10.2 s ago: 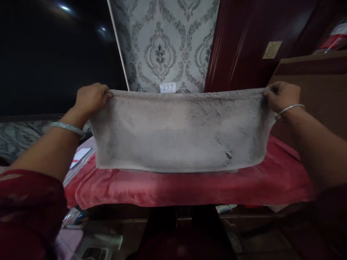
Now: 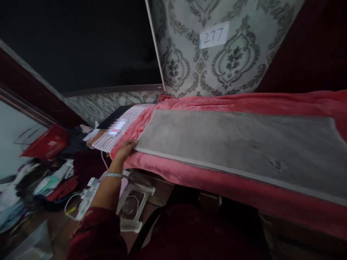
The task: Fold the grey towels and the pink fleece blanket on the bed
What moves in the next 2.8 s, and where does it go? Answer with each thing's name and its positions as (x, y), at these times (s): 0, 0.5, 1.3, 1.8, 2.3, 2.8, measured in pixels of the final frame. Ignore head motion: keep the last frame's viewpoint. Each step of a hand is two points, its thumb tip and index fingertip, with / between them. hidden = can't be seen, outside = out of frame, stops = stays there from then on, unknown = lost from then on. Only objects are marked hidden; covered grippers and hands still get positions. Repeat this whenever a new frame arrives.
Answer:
grey towel: (233, 142) (231, 142) (201, 136) (195, 132) stops

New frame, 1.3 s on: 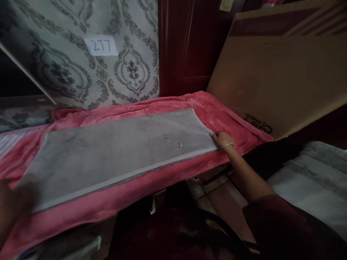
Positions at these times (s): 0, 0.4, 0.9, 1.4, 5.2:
grey towel: (130, 149) (122, 149) (121, 152) (119, 152) (148, 149)
right hand: (210, 134)/(212, 137) (198, 120)/(199, 123) (189, 108)/(189, 110) (194, 116)/(195, 118) unknown

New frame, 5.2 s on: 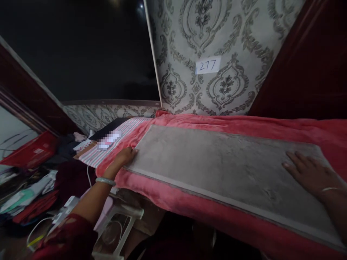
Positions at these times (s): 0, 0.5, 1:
grey towel: (217, 165) (217, 165) (204, 160)
left hand: (136, 150)/(133, 154) (151, 127)/(149, 131) (175, 125)/(172, 120)

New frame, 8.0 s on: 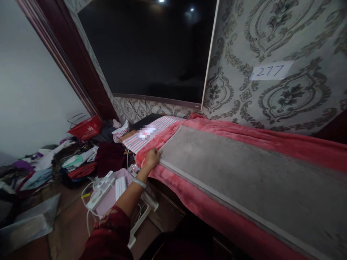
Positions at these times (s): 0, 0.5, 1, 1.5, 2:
grey towel: (239, 173) (263, 176) (263, 176) (263, 176) (257, 172)
left hand: (160, 152)/(159, 154) (179, 152)/(177, 142) (183, 154)/(180, 144) (229, 196)/(235, 193) (227, 188)/(224, 192)

